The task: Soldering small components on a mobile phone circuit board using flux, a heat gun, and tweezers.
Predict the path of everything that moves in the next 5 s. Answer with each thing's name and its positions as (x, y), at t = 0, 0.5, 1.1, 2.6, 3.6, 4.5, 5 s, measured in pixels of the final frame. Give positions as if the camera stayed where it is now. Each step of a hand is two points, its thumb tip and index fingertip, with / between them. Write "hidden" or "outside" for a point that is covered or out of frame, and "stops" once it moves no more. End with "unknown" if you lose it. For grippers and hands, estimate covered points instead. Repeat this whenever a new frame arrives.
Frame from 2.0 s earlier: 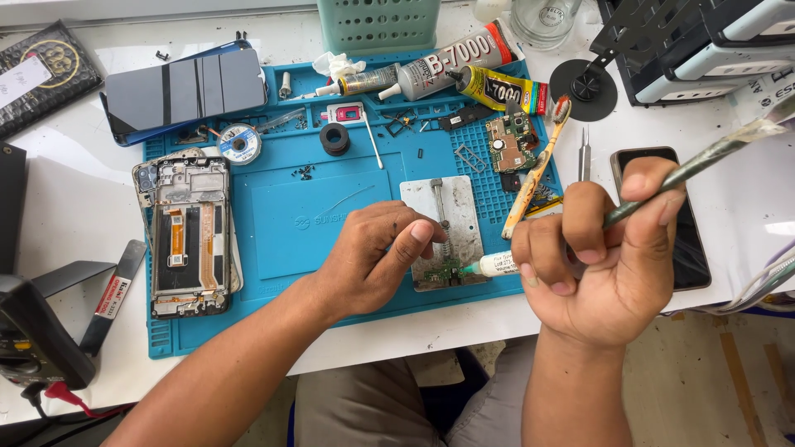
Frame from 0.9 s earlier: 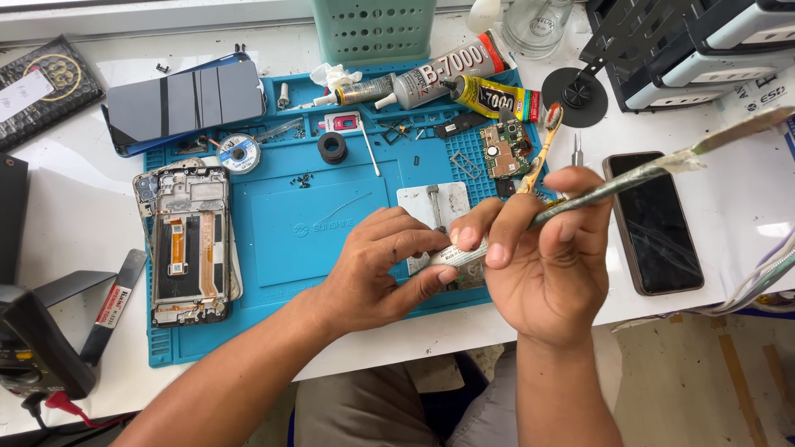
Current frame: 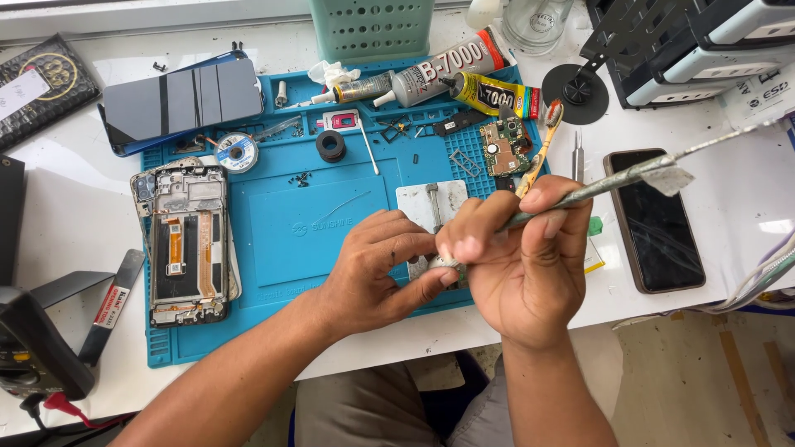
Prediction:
flux syringe with green tip and metal rod plunger: (512, 221) (589, 239) (560, 242) stops
left hand: (455, 278)/(445, 254) (425, 243)/(440, 227) (413, 230)/(433, 221) stops
right hand: (544, 225)/(528, 215) (721, 266)/(604, 251) (653, 242)/(572, 253) (642, 232)/(569, 251) (641, 232)/(567, 251) (646, 233)/(572, 252) (646, 233)/(574, 251)

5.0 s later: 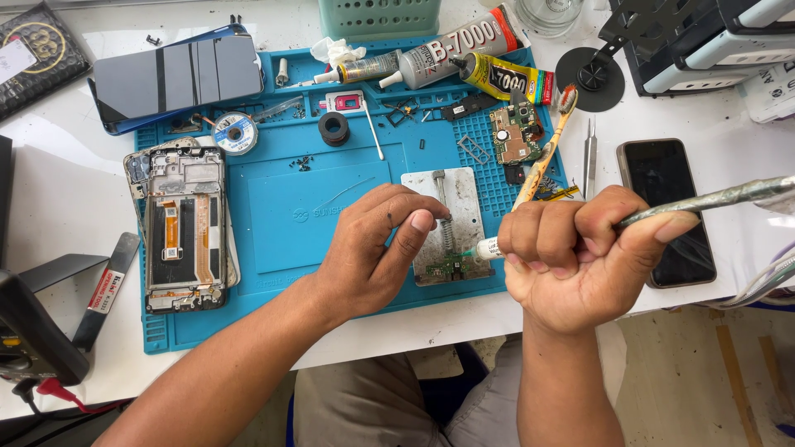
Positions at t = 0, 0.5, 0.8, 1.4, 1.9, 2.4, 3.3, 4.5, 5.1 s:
flux syringe with green tip and metal rod plunger: (581, 232) (580, 232) (583, 232) (584, 233) (584, 232) (583, 232) (579, 231) (581, 236) (709, 191)
right hand: (678, 228)/(593, 245) (678, 228)/(591, 246) (680, 228)/(594, 245) (682, 227)/(595, 245) (679, 230)/(595, 243) (680, 227)/(593, 242) (673, 229)/(590, 243) (682, 232)/(595, 248) (722, 189)/(745, 125)

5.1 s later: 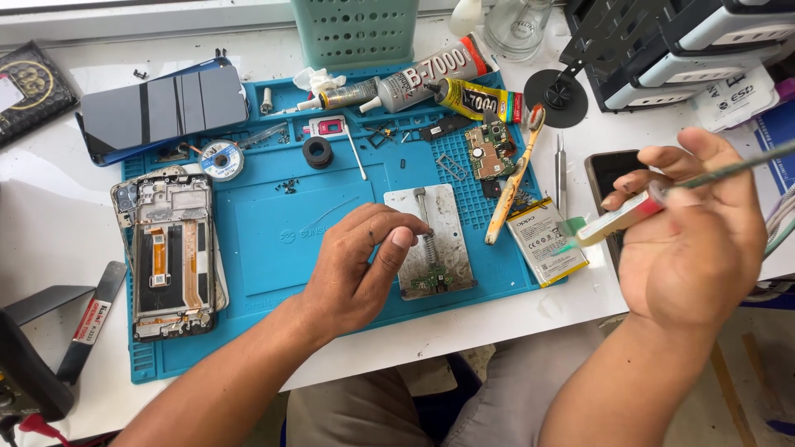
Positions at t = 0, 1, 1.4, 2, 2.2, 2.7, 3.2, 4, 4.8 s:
flux syringe with green tip and metal rod plunger: (651, 200) (586, 179) (608, 180) stops
left hand: (404, 237)/(427, 231) (405, 236)/(428, 231) (406, 238)/(428, 231) (408, 241)/(425, 222) (408, 241)/(419, 207) (408, 238)/(414, 197) stops
right hand: (672, 197)/(687, 139) (572, 200)/(583, 176) (579, 198)/(587, 175) (640, 166)/(585, 213) (619, 167)/(580, 212) (567, 188)/(577, 154) (702, 190)/(566, 196) (660, 170)/(586, 123) (685, 181)/(636, 216)

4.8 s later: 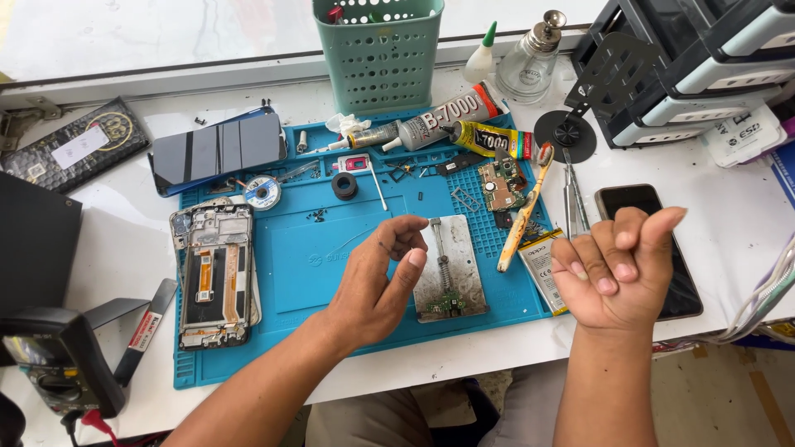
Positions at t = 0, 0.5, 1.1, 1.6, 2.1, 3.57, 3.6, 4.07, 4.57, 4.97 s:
metal tweezers: (570, 209) (570, 209) (570, 209) (570, 209) (577, 202) (655, 210) (657, 211) (657, 215) (678, 206) (639, 207)
left hand: (418, 256)/(426, 223) (204, 220)/(235, 214) outside/(17, 374) outside outside outside outside outside outside outside
right hand: (671, 213)/(627, 244) (644, 201)/(624, 231) (652, 204)/(634, 230) (688, 207)/(667, 231) (585, 223)/(583, 209) (659, 202)/(681, 209) (659, 205)/(680, 210) (641, 221)/(638, 177) (681, 203)/(653, 200) (631, 207)/(618, 192)

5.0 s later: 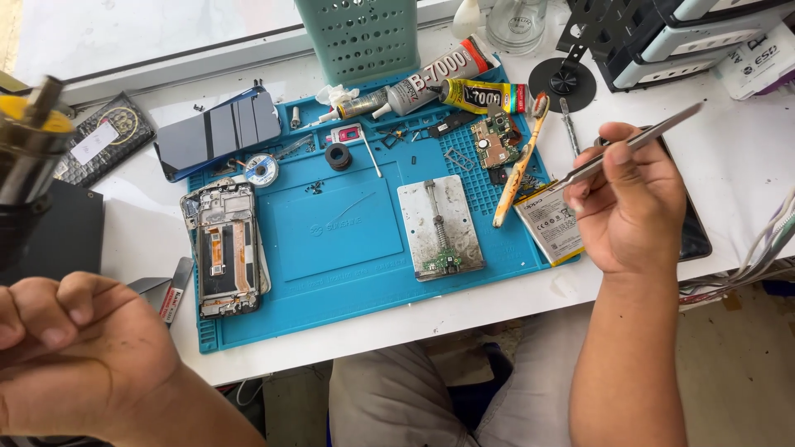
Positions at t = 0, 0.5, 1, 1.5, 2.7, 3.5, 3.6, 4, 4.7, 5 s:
metal tweezers: (627, 148) (603, 154) (607, 166) (549, 172) (449, 158) (437, 158) (438, 157) (437, 182) hidden hidden
black hot air gun: (12, 223) (149, 286) (203, 158) (356, 121) (389, 125) (378, 126) (381, 127) (391, 129) stops
left hand: outside/(11, 347) outside/(35, 248) (45, 152)/(180, 84) (296, 73)/(379, 99) (357, 95)/(388, 80) (354, 129)/(372, 107) (356, 130)/(375, 108) (369, 133)/(386, 111) stops
right hand: (615, 147)/(605, 134) (605, 148)/(604, 129) (613, 155)/(606, 158) (551, 171)/(564, 134) (446, 162)/(441, 154) (436, 166)/(426, 167) (436, 165)/(423, 164) (438, 162)/(448, 186) (434, 162)/(440, 186) (432, 160)/(441, 188)

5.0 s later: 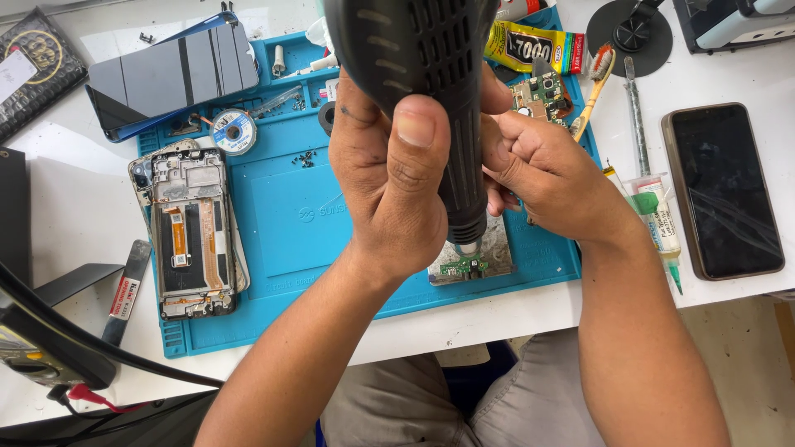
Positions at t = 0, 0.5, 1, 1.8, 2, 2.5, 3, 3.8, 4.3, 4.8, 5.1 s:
black hot air gun: (455, 109) (454, 108) (455, 111) (457, 111) (457, 113) (461, 112) (470, 112) (484, 117) (481, 116) stops
left hand: (424, 114)/(440, 64) (420, 111)/(437, 61) (421, 114)/(439, 63) (426, 114)/(438, 61) (428, 115)/(443, 63) (430, 116)/(446, 66) (441, 114)/(454, 63) (462, 129)/(470, 77) (459, 127)/(464, 76) stops
right hand: (478, 142)/(481, 176) (478, 139)/(484, 178) (474, 163)/(486, 184) (469, 166)/(484, 181) (471, 167)/(484, 184) (475, 168)/(488, 183) (474, 167)/(491, 185) (485, 157)/(502, 191) (487, 168)/(504, 194) stops

